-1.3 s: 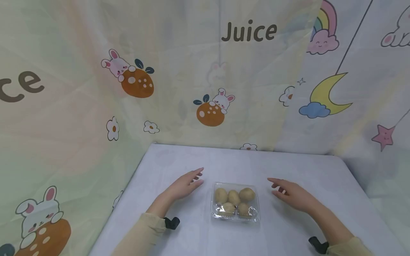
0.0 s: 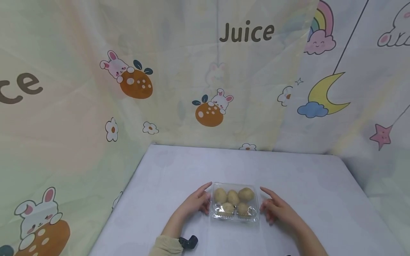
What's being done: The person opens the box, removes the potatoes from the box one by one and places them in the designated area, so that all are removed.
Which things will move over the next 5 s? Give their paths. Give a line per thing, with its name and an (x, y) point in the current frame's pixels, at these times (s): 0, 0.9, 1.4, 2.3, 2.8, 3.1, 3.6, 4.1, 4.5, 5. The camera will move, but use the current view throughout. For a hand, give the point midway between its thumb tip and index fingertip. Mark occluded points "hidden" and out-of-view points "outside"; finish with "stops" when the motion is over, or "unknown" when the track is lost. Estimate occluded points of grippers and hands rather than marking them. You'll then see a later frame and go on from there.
left hand: (212, 190) (213, 193) (213, 197) stops
right hand: (264, 196) (259, 199) (259, 199) (259, 200) (259, 200) (259, 200) (259, 199) (260, 202) stops

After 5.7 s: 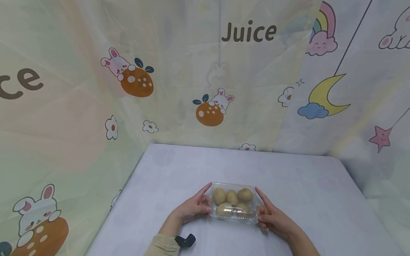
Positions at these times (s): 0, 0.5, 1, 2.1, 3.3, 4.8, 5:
clear plastic clamshell box: (234, 203) (233, 201) (234, 201) (234, 201) (233, 196) (234, 192) (234, 191)
right hand: (259, 204) (259, 202) (258, 207) (259, 205) (257, 178) (255, 164) (256, 164)

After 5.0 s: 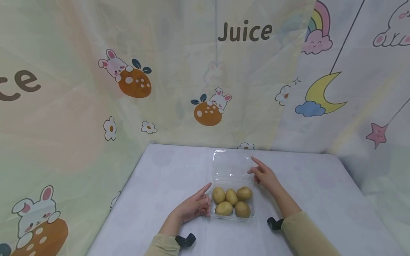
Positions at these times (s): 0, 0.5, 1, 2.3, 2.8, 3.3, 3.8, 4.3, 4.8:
right hand: (254, 163) (253, 166) (253, 169) (255, 168) (247, 181) (247, 188) (246, 193) stops

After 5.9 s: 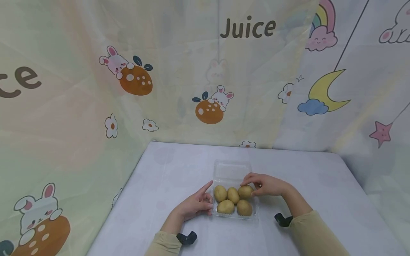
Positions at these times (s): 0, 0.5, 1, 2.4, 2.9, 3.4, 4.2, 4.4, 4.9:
brownish potato: (245, 192) (247, 190) (255, 187) (270, 190) (271, 192) (271, 191) (271, 195) stops
right hand: (248, 193) (250, 190) (259, 186) (274, 189) stops

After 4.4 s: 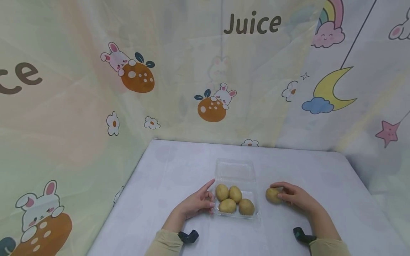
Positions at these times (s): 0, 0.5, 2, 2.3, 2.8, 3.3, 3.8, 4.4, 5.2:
right hand: (277, 192) (277, 192) (280, 184) (277, 179) (266, 180) (253, 188) (244, 190) (238, 194) (236, 193)

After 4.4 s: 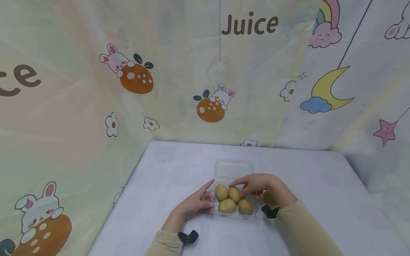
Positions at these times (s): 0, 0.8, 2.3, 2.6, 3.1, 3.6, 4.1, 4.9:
yellow oval potato: (234, 195) (236, 195) (236, 198) (236, 197) (238, 194) (245, 187) (263, 183) (283, 187)
right hand: (237, 194) (235, 193) (237, 197) (237, 195) (239, 193) (248, 186) (266, 182) (288, 184)

